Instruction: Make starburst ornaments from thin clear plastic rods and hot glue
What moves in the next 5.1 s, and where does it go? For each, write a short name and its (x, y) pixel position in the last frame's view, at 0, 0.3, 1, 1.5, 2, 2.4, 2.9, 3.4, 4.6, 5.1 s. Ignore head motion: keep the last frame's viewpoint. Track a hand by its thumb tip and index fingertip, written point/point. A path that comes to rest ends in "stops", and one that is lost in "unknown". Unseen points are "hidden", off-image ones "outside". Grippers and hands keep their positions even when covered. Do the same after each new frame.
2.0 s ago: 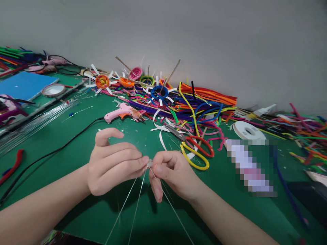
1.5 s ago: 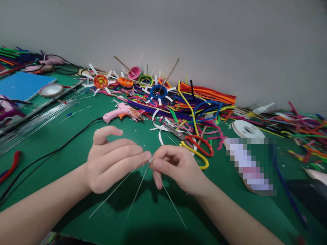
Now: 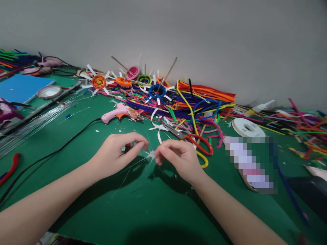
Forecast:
clear plastic rod starburst with glued center: (152, 155) (151, 155) (151, 153) (151, 150) (151, 150) (150, 149) (151, 150) (152, 150) (148, 144) (148, 154)
left hand: (145, 143)/(147, 148) (144, 144)/(146, 146) (144, 142)/(146, 147) (144, 144)/(147, 141) (143, 145)/(147, 146) (143, 144)/(147, 143) (145, 143)/(149, 142) (144, 140)/(148, 139) (143, 147)/(143, 149) (144, 154)/(142, 161)
right hand: (158, 147)/(156, 159) (151, 154)/(156, 162) (154, 151)/(158, 134) (140, 163)/(145, 142) (139, 166)/(145, 140) (140, 164)/(146, 141) (142, 163)/(147, 137) (141, 166)/(149, 131) (154, 150)/(152, 151) (154, 154)/(145, 151)

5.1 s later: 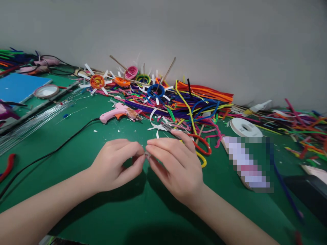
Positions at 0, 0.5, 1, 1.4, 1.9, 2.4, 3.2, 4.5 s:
clear plastic rod starburst with glued center: (147, 154) (148, 156) (154, 152) (156, 147) (157, 145) (156, 138) (166, 157) (157, 149)
scissors with red and yellow handles: (197, 144) (197, 144) (197, 144) (197, 144) (197, 144) (197, 144) (189, 141) (196, 162)
left hand: (142, 154)/(141, 162) (144, 157)/(143, 164) (142, 155)/(141, 159) (146, 160)/(142, 170) (151, 154)/(143, 166) (147, 145)/(146, 156) (144, 159)/(149, 163) (128, 142)/(140, 144)
right hand: (153, 154)/(143, 151) (157, 158)/(146, 160) (160, 157)/(156, 150) (161, 150)/(159, 146) (162, 147)/(159, 145) (183, 141)/(178, 122) (195, 149)/(196, 138) (193, 162)/(202, 152)

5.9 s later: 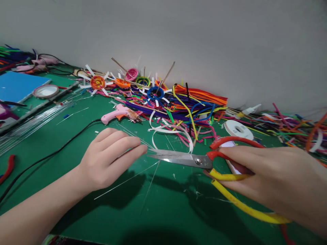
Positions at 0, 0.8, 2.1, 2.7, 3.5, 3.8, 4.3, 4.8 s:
clear plastic rod starburst with glued center: (160, 158) (153, 185) (150, 185) (223, 127) (154, 129) (154, 131) (154, 133) (145, 141)
scissors with red and yellow handles: (209, 163) (215, 160) (182, 142) stops
left hand: (138, 152)/(145, 148) (138, 144)/(144, 141) (139, 141)/(140, 142) (137, 142)/(135, 144) (165, 227)/(167, 204) (169, 224)/(164, 222) (159, 210)/(164, 205) (131, 138)/(134, 132)
right hand: (220, 172)/(229, 165) (224, 158)/(229, 159) (159, 187)/(152, 188) (223, 129)/(223, 127) (158, 134)/(155, 135) (155, 134)/(152, 136) (157, 141)/(153, 141) (154, 149)/(152, 142)

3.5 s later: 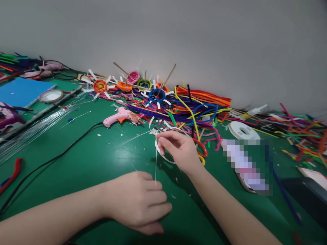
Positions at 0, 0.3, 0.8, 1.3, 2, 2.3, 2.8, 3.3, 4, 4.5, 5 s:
clear plastic rod starburst with glued center: (155, 133) (155, 135) (155, 137) (146, 145) (148, 148) (148, 148) (149, 153) (145, 157) (146, 154) stops
left hand: (167, 235)/(170, 210) (171, 232)/(166, 229) (160, 218)/(166, 213) (132, 142)/(135, 135) (139, 147)/(144, 148) (139, 149)/(144, 149) (144, 163)/(146, 152) (144, 163)/(148, 157) (144, 159)/(144, 154) (143, 158)/(145, 156) (141, 156)/(144, 157)
right hand: (159, 138)/(156, 139) (156, 138)/(153, 140) (158, 145)/(154, 145) (155, 152)/(154, 146) (156, 154)/(148, 150) (156, 154)/(149, 151) (155, 158)/(148, 155) (153, 164)/(145, 162) (153, 162)/(147, 160) (154, 161)/(146, 159) (155, 159)/(146, 157)

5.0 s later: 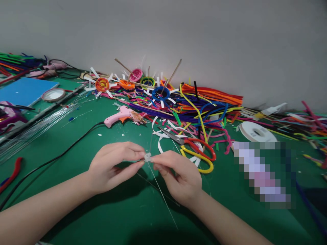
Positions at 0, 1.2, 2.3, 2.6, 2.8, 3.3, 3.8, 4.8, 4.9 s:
clear plastic rod starburst with glued center: (148, 157) (150, 151) (151, 156) (153, 151) (153, 149) (152, 147) (150, 147) (147, 150) (148, 151)
left hand: (141, 161)/(145, 162) (146, 154)/(146, 161) (149, 157)/(138, 169) (146, 154)/(139, 164) (146, 151)/(143, 160) (145, 150)/(144, 155) (142, 151)/(147, 140) (143, 154)/(146, 146) (143, 155)/(146, 148)
right hand: (157, 164)/(147, 162) (155, 158)/(151, 159) (154, 158)/(151, 163) (154, 154)/(152, 159) (154, 151)/(153, 155) (155, 151)/(152, 154) (154, 151)/(152, 155) (153, 158)/(147, 142) (152, 158)/(147, 143)

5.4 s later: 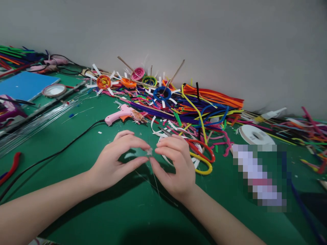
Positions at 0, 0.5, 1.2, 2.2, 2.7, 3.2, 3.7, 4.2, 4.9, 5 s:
clear plastic rod starburst with glued center: (149, 152) (145, 147) (145, 147) (144, 148) (151, 142) (151, 144) (152, 145) (155, 157) (147, 157) (146, 157)
left hand: (145, 157)/(148, 150) (142, 151)/(147, 145) (139, 150)/(144, 143) (140, 150)/(139, 150) (145, 150)/(146, 139) (143, 151)/(147, 147) (141, 152)/(155, 146) (147, 160)/(156, 153) (147, 159)/(147, 160) (146, 157)/(144, 162)
right hand: (156, 156)/(154, 153) (151, 157)/(152, 161) (157, 153)/(153, 155) (158, 156)/(154, 155) (162, 153)/(161, 149) (153, 156)/(156, 133) (155, 155)/(153, 137) (162, 150)/(154, 140) (157, 147)/(150, 136) (154, 152)/(148, 138)

